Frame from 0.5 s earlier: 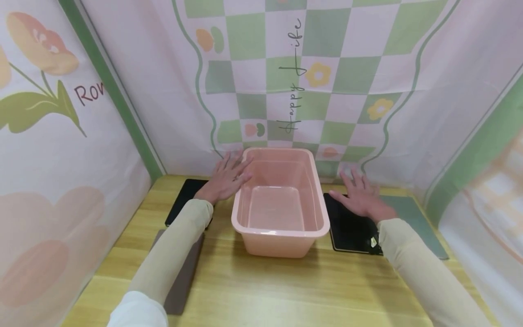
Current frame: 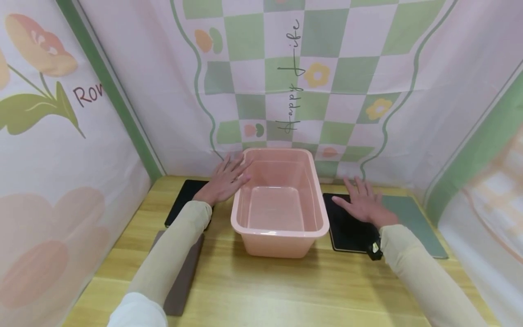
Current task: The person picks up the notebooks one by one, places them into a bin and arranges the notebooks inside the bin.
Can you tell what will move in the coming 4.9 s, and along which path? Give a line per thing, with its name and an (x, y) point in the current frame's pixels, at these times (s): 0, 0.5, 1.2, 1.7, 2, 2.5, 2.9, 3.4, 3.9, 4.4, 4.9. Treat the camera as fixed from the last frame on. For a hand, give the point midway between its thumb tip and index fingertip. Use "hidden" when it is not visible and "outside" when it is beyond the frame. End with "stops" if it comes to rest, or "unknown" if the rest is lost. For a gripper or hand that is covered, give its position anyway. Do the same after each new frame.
right hand: (350, 186) (353, 192) (354, 201) (359, 210) (362, 213) (366, 215) (367, 216) (366, 215) (368, 214) (370, 209) (374, 206)

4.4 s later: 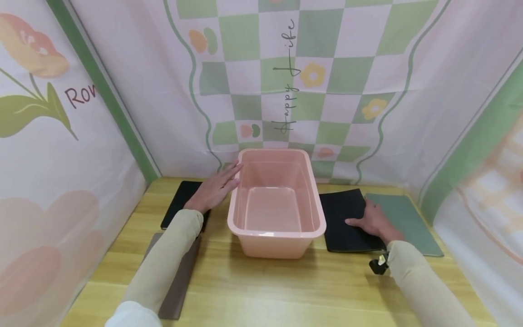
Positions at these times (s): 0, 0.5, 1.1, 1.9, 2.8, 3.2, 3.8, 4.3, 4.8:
black notebook: (347, 219) (348, 220) (348, 218) (349, 214) (350, 206) (353, 201) (356, 194) (358, 188) (359, 182)
right hand: (367, 208) (371, 206) (372, 203) (375, 197) (379, 190) (382, 185) (386, 177) (389, 170) (391, 166)

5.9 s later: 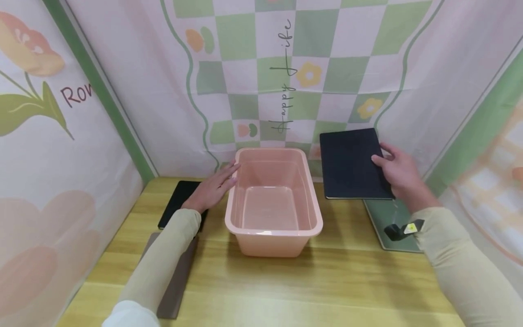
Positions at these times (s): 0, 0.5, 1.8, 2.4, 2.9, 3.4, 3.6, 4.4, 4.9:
black notebook: (355, 164) (349, 159) (321, 153) (306, 152) (295, 155) (287, 160) (285, 163) (275, 168) (270, 172)
right hand: (386, 148) (382, 142) (353, 134) (338, 134) (326, 138) (318, 143) (316, 145) (303, 151) (297, 154)

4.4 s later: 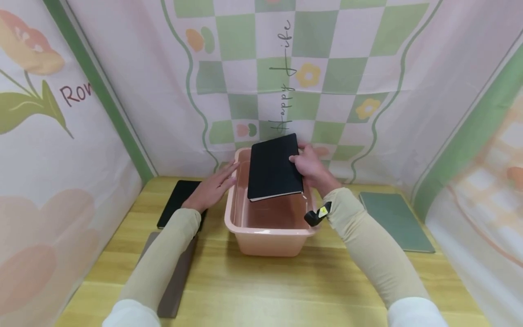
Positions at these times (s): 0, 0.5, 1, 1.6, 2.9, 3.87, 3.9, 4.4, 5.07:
black notebook: (275, 168) (269, 171) (267, 172) (264, 177) (263, 184) (261, 190) (261, 190) (259, 193) (257, 196)
right hand: (302, 151) (296, 154) (294, 153) (289, 159) (287, 168) (283, 175) (283, 175) (284, 178) (276, 179)

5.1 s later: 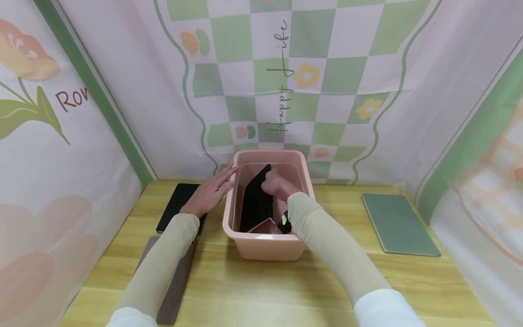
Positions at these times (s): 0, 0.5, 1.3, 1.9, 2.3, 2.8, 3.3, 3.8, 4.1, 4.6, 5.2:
black notebook: (257, 199) (257, 201) (263, 206) (266, 212) stops
right hand: (276, 181) (278, 187) (278, 189) (275, 188) (275, 170) (273, 164) (267, 157) unknown

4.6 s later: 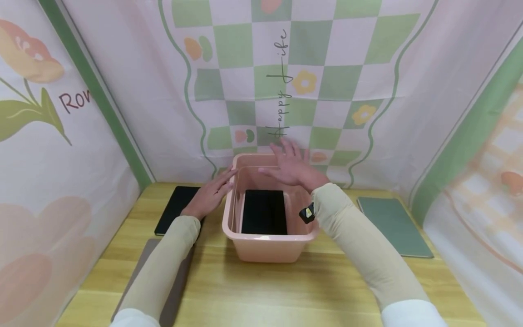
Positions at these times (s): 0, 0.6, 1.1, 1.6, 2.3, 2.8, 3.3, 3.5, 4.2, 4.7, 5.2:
right hand: (276, 156) (286, 155) (295, 155) (303, 158) (314, 158) (320, 162) (328, 170) (331, 173) (336, 183) (341, 188) (347, 192)

